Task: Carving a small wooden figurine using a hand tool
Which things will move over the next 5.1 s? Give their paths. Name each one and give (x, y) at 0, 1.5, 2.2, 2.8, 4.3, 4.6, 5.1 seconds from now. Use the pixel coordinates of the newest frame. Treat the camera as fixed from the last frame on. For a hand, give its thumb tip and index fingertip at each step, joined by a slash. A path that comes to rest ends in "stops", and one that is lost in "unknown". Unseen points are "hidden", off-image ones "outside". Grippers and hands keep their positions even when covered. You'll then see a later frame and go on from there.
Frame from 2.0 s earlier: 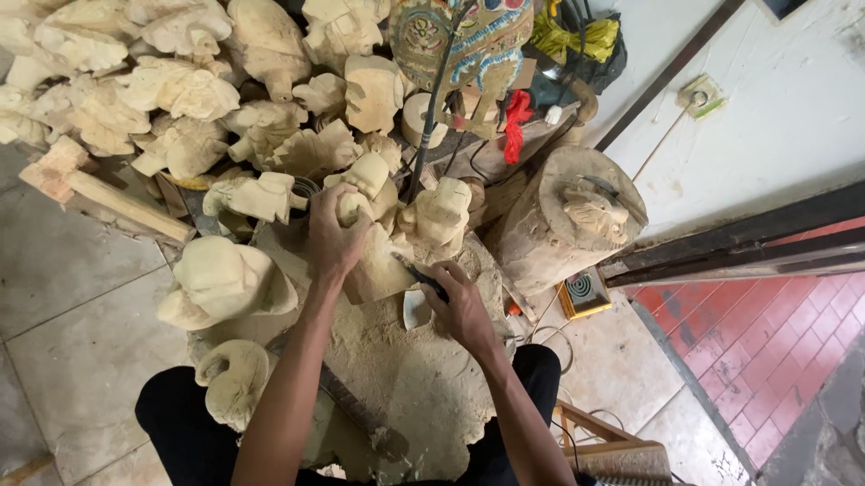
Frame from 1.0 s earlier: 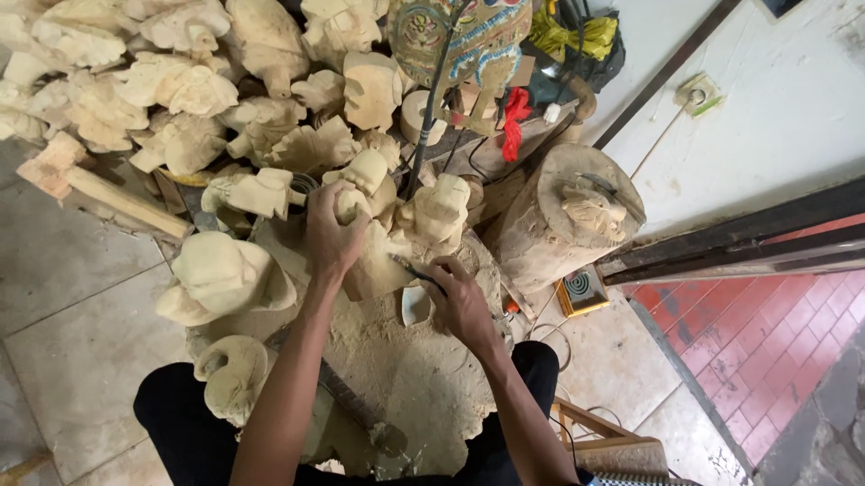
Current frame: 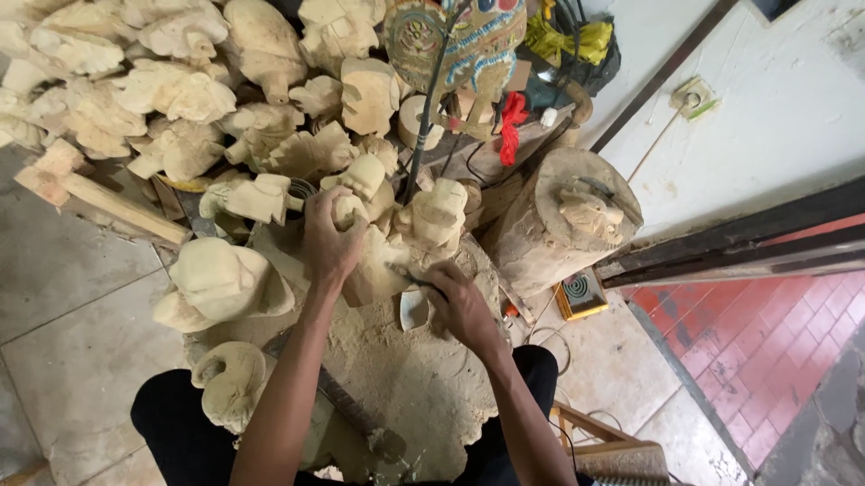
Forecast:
black rotary carving tool: (423, 283) (435, 268) (433, 267) (433, 267) (443, 276) stops
left hand: (360, 214)/(350, 191) (355, 206)/(342, 188) (373, 208)/(360, 194) (368, 214)/(354, 196) (374, 224)/(366, 203) stops
right hand: (421, 292)/(414, 284) (433, 274)/(432, 253) (432, 272)/(430, 258) (432, 270)/(431, 260) (433, 277)/(429, 265) (428, 279)/(425, 268) (428, 277)/(422, 266)

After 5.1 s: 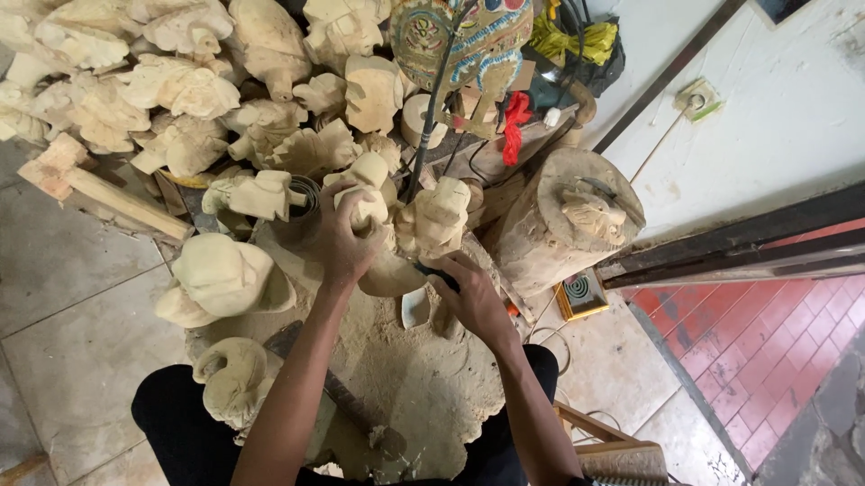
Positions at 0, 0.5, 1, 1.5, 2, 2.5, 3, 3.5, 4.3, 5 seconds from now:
left hand: (376, 222)/(371, 202) (376, 221)/(369, 201) (368, 224)/(365, 202) (365, 225)/(362, 202) (380, 230)/(363, 196) (387, 238)/(378, 189) (389, 239)/(383, 189) (392, 238)/(384, 184) (388, 245)/(379, 188) (385, 240)/(368, 191)

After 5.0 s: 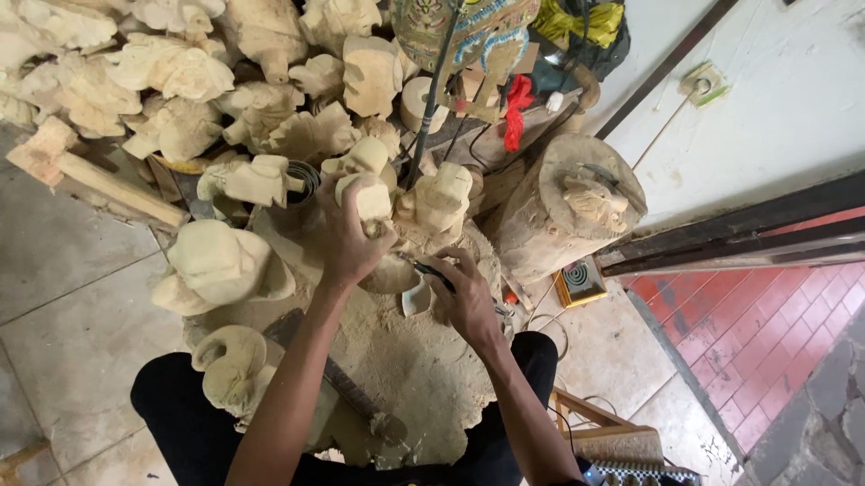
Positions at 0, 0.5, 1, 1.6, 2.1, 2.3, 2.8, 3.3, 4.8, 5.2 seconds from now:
black rotary carving tool: (432, 271) (430, 271) (440, 262) (428, 256) stops
left hand: (386, 228)/(369, 177) (384, 227)/(364, 179) (377, 225)/(347, 181) (375, 225)/(341, 187) (377, 226)/(340, 185) (379, 227)/(340, 187) stops

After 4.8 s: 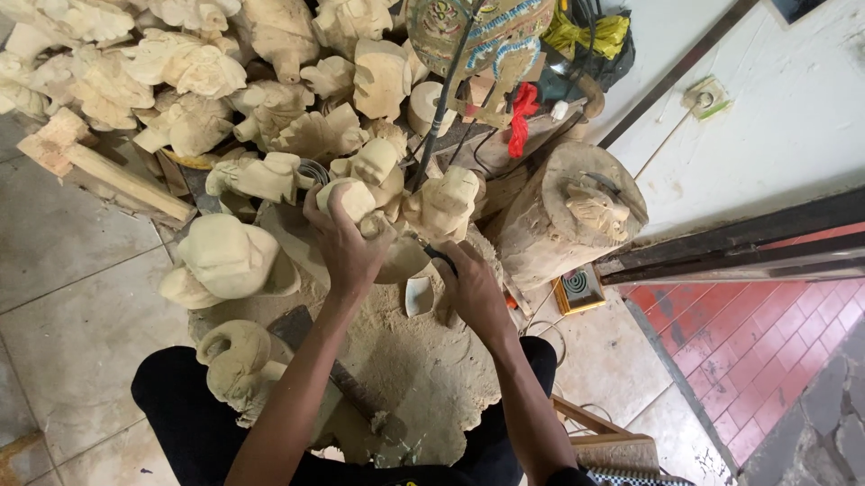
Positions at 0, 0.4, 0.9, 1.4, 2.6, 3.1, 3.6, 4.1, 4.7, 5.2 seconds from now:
left hand: (382, 228)/(345, 187) (386, 228)/(345, 188) (387, 226)/(345, 185) (380, 229)/(341, 189) (381, 225)/(344, 185) (382, 226)/(344, 184) (381, 231)/(349, 186) (387, 229)/(365, 180) stops
right hand: (430, 261)/(432, 254) (426, 264)/(428, 262) (427, 264)/(429, 259) (424, 272)/(423, 267) (421, 264)/(422, 259) (416, 276)/(415, 268) (418, 267)/(418, 258) (428, 267)/(427, 255) (427, 269)/(426, 257) (419, 273)/(419, 265)

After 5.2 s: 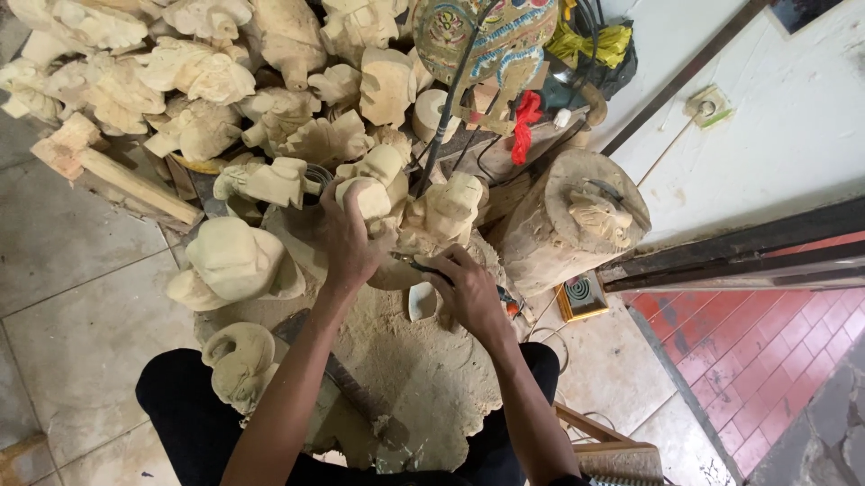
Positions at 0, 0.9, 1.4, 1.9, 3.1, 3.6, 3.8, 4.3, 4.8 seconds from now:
left hand: (388, 230)/(364, 182) (383, 227)/(364, 179) (383, 224)/(365, 177) (383, 226)/(368, 179) (386, 225)/(371, 180) (389, 224)/(368, 181) (383, 219)/(366, 181) (370, 195)/(359, 174) (374, 196)/(356, 173)
right hand: (423, 277)/(422, 269) (427, 275)/(428, 265) (426, 273)/(427, 266) (428, 273)/(428, 265) (423, 278)/(423, 272) (427, 277)/(425, 264) (434, 273)/(433, 256) (435, 270)/(437, 254) (430, 261)/(428, 251)

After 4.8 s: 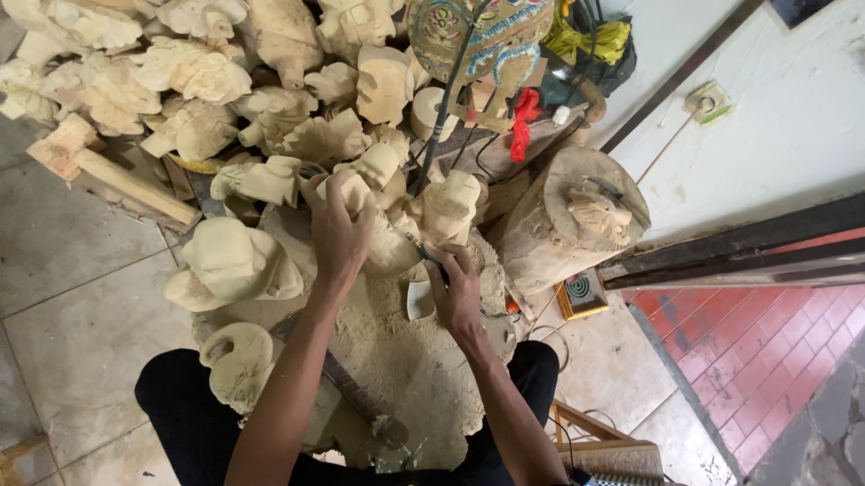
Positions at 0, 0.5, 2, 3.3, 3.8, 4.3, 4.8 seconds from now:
pale carved wooden figurine head: (376, 234) (380, 231) (373, 248) (381, 254) stops
black rotary carving tool: (431, 258) (429, 254) (432, 242) (418, 262) (412, 257) (414, 254) (418, 255)
left hand: (371, 195)/(353, 172) (396, 209)/(351, 172) (381, 270)/(387, 234) (408, 263)/(374, 213) stops
right hand: (427, 261)/(426, 251) (428, 258)/(426, 249) (433, 248)/(428, 233) (413, 267)/(411, 259) (409, 263)/(409, 258) (412, 260)/(412, 253) (413, 258)/(411, 249)

